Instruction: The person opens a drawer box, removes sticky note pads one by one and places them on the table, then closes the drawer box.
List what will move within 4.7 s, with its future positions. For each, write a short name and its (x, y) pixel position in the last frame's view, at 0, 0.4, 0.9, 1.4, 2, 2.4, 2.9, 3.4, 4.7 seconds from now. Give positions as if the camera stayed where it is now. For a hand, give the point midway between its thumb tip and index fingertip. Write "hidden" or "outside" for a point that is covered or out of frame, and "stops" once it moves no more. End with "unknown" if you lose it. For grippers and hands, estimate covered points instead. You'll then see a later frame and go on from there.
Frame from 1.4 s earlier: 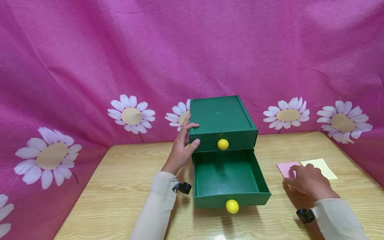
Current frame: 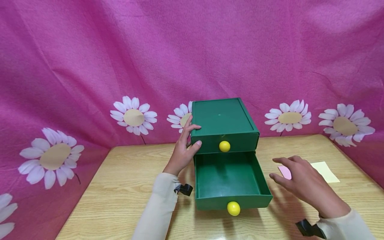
right hand: (270, 167) (268, 166) (260, 174) (249, 189) (236, 200) (232, 209) (228, 212) (230, 214) (230, 205)

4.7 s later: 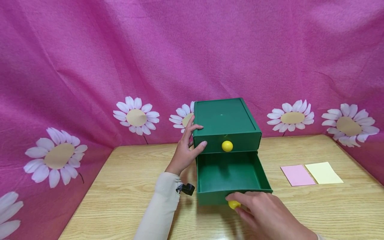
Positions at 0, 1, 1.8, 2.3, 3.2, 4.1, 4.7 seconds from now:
green drawer with yellow knob: (232, 181) (230, 174) (228, 167) (228, 165) (226, 161) stops
right hand: (232, 205) (228, 189) (226, 175) (226, 171) (224, 165) stops

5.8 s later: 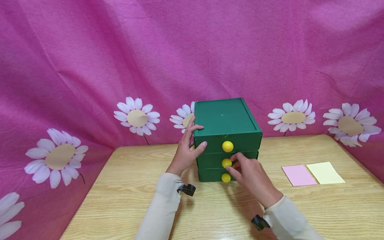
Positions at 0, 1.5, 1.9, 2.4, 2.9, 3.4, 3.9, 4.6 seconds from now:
right hand: (230, 164) (225, 177) (224, 176) (224, 176) (224, 176) (224, 179) (225, 181) (225, 188)

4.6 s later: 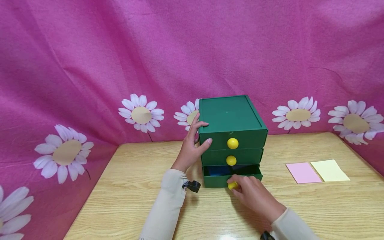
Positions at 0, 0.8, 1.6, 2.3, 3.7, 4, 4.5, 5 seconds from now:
green drawer with yellow knob: (232, 177) (234, 182) (238, 185) (238, 187) (239, 191) (239, 192) (240, 194) (240, 196)
right hand: (230, 185) (232, 194) (236, 199) (237, 205) (238, 213) (238, 215) (239, 218) (240, 220)

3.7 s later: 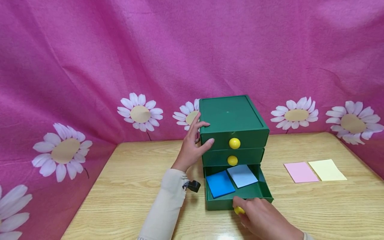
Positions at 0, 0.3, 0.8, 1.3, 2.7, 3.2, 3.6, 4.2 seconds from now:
right hand: (236, 212) (236, 214) (238, 217) (239, 219) (243, 184) (241, 182) stops

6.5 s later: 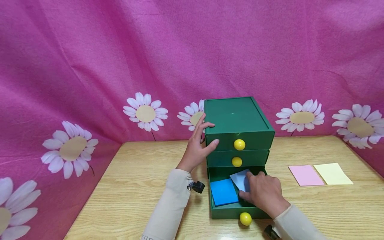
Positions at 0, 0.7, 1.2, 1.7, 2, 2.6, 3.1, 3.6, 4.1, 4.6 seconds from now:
light blue sticky note pad: (244, 181) (242, 179) (242, 178) (243, 178) (245, 178) (252, 180) (261, 179) (273, 179) (286, 183) (297, 186)
right hand: (244, 182) (244, 180) (244, 178) (246, 177) (248, 178) (255, 181) (263, 182) (275, 182) (286, 181) (296, 183)

